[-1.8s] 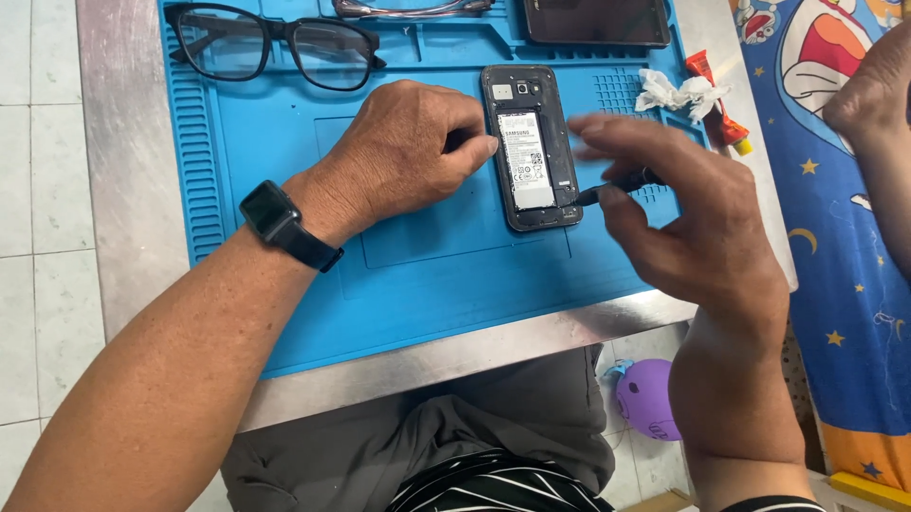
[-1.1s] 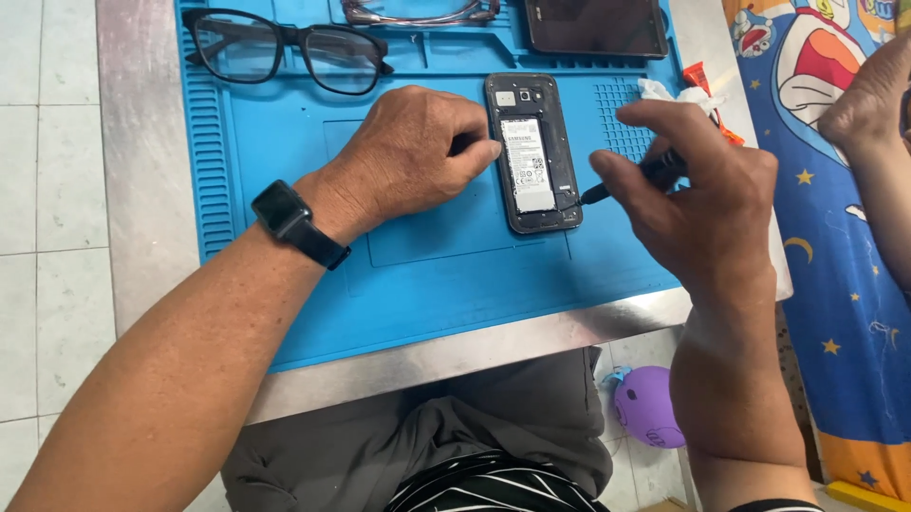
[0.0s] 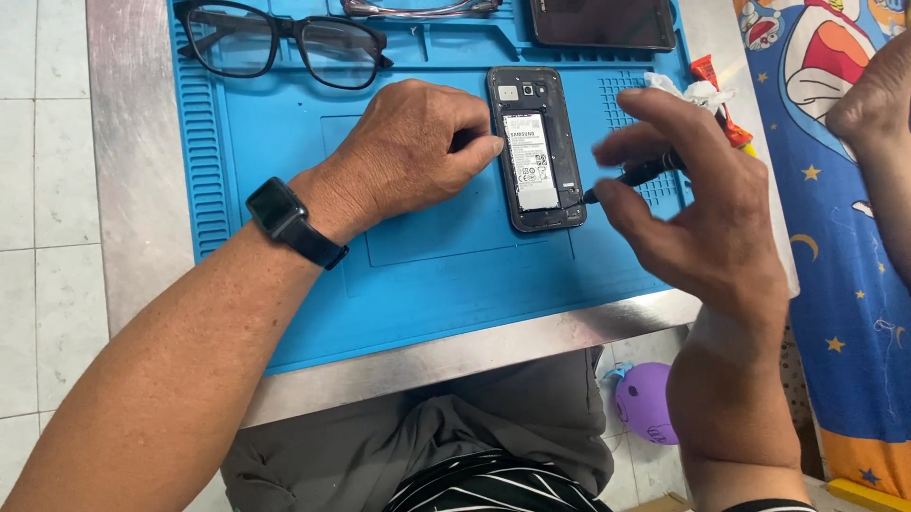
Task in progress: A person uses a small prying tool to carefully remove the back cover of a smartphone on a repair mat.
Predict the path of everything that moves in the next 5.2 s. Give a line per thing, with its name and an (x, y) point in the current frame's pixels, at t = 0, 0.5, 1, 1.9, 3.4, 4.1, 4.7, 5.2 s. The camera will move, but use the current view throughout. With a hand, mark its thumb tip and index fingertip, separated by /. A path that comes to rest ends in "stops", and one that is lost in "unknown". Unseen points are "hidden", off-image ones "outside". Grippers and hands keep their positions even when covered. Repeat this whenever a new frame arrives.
black precision screwdriver: (636, 175) (638, 187) (649, 184) (638, 177) (650, 196) (656, 191) stops
right hand: (605, 178)/(623, 107) (615, 181)/(623, 124) (636, 148)/(645, 126) (607, 173)/(610, 117) (667, 161)/(666, 134) (664, 160)/(665, 123) (674, 156)/(677, 130) (655, 165)/(663, 132)

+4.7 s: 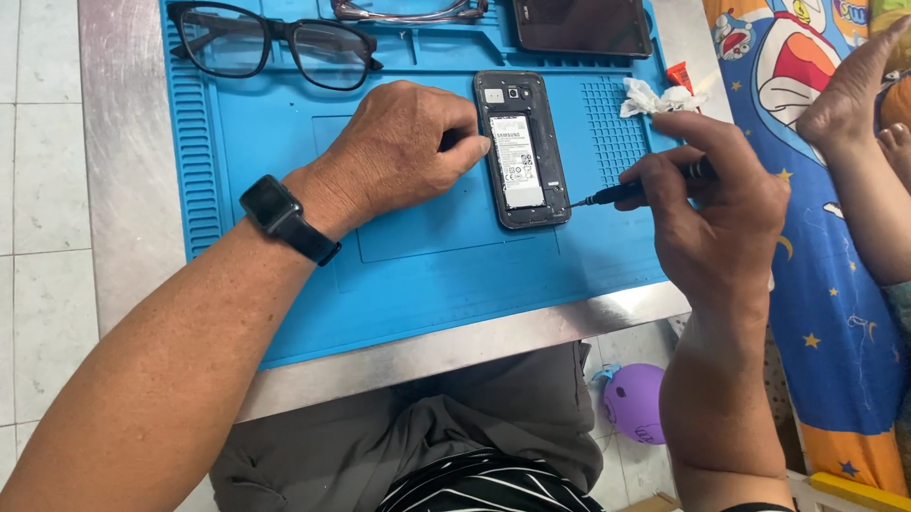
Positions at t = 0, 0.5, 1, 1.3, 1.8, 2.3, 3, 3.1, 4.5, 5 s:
right hand: (653, 154)/(656, 129) (636, 162)/(643, 131) (648, 161)/(654, 135) (646, 165)/(650, 139) (639, 165)/(638, 130) (617, 172)/(625, 116) (622, 165)/(632, 102) (621, 173)/(625, 115) (616, 160)/(621, 124) (626, 183)/(631, 123)

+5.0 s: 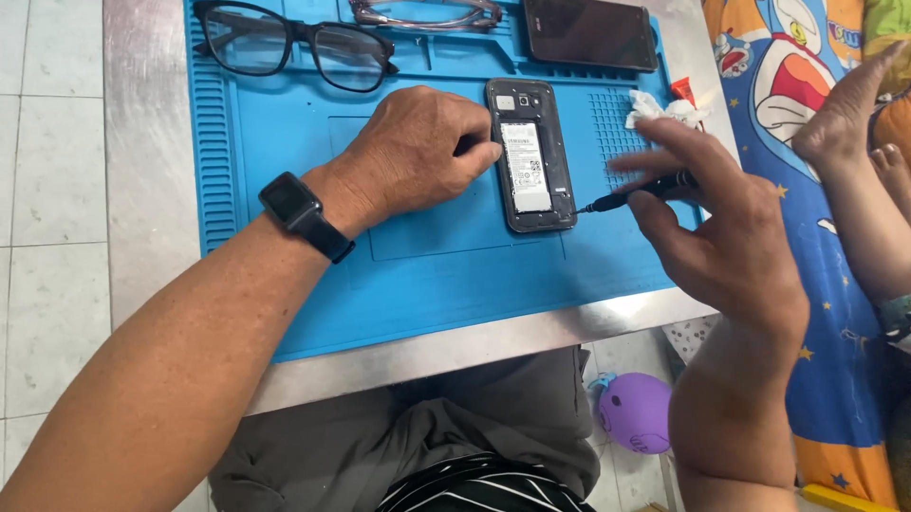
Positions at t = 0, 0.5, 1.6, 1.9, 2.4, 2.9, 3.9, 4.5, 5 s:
left hand: (493, 146)/(461, 160) (493, 146)/(461, 160) (492, 146)/(462, 162) (492, 145)/(462, 162) (490, 143)/(459, 161) (486, 189)/(454, 172) (435, 114)/(464, 123) (442, 122)/(467, 123) (449, 123)/(466, 123)
right hand: (634, 190)/(641, 132) (625, 177)/(636, 137) (636, 188)/(645, 136) (648, 186)/(643, 141) (637, 178)/(650, 144) (640, 181)/(656, 138) (628, 190)/(636, 151) (632, 181)/(650, 127) (629, 181)/(640, 135)

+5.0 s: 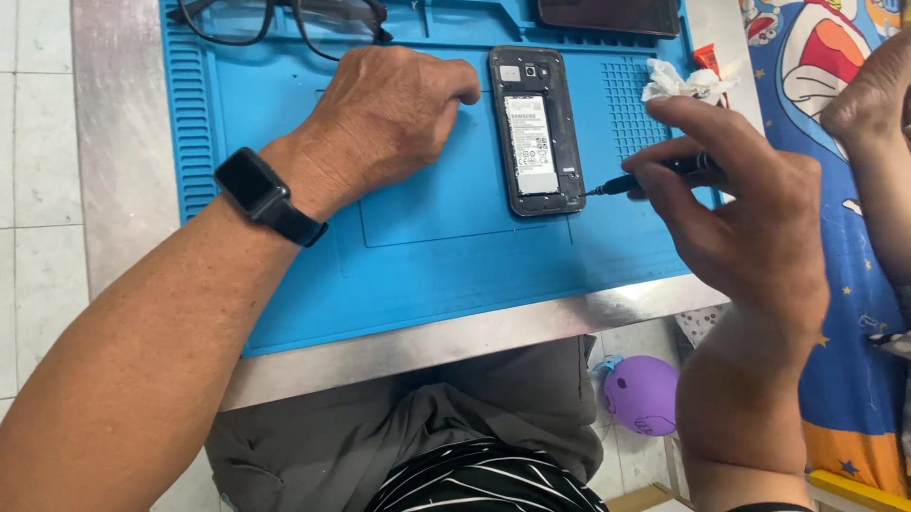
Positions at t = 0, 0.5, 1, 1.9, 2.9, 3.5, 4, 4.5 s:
black precision screwdriver: (652, 176) (651, 173) (665, 178) (673, 177) (663, 156) (655, 143) (635, 117) (660, 141)
left hand: (448, 97)/(466, 98) (447, 102)/(465, 101) (484, 233)/(487, 247) (463, 170)/(442, 183) (474, 162)/(419, 167) (472, 155)/(457, 166) (473, 144)/(449, 161) (470, 151)/(454, 158)
right hand: (643, 160)/(656, 108) (642, 156)/(655, 111) (650, 166)/(676, 121) (645, 172)/(662, 119) (703, 108)/(698, 91) (666, 124)/(671, 49) (603, 104)/(605, 74) (653, 130)/(617, 116)

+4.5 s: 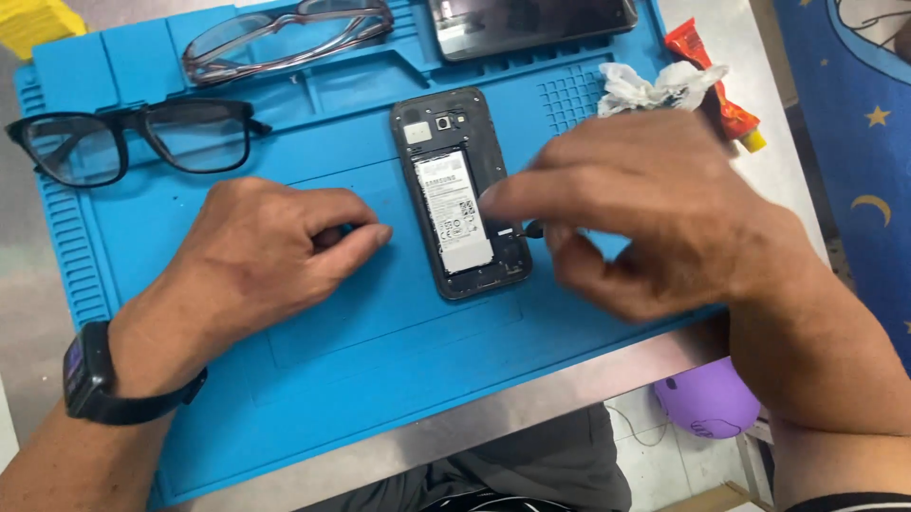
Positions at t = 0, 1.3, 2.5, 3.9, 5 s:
black precision screwdriver: (567, 225) (567, 206) (561, 214) (565, 203) (563, 224)
right hand: (563, 204)/(500, 207) (530, 179)/(533, 147) (542, 182)/(522, 181) (532, 183)/(534, 145) (545, 216)/(529, 195)

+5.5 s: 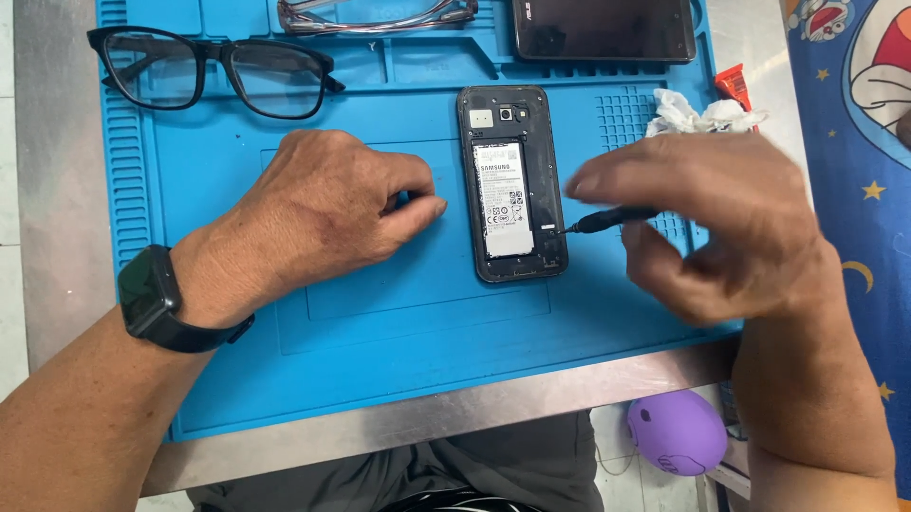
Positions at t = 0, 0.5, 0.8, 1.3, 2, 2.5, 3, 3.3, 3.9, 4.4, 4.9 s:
black precision screwdriver: (623, 215) (626, 215) (619, 220) (626, 206) (598, 177) (594, 171) (575, 154) (581, 157) (579, 161) (577, 172) (584, 174)
right hand: (636, 207)/(592, 193) (617, 179)/(600, 175) (622, 198)/(588, 187) (587, 175)/(620, 150) (578, 155)/(611, 126) (592, 161)/(587, 118) (553, 134)/(527, 107) (587, 153)/(556, 99) (570, 153)/(563, 93) (555, 145)/(555, 109) (553, 155)/(546, 137)

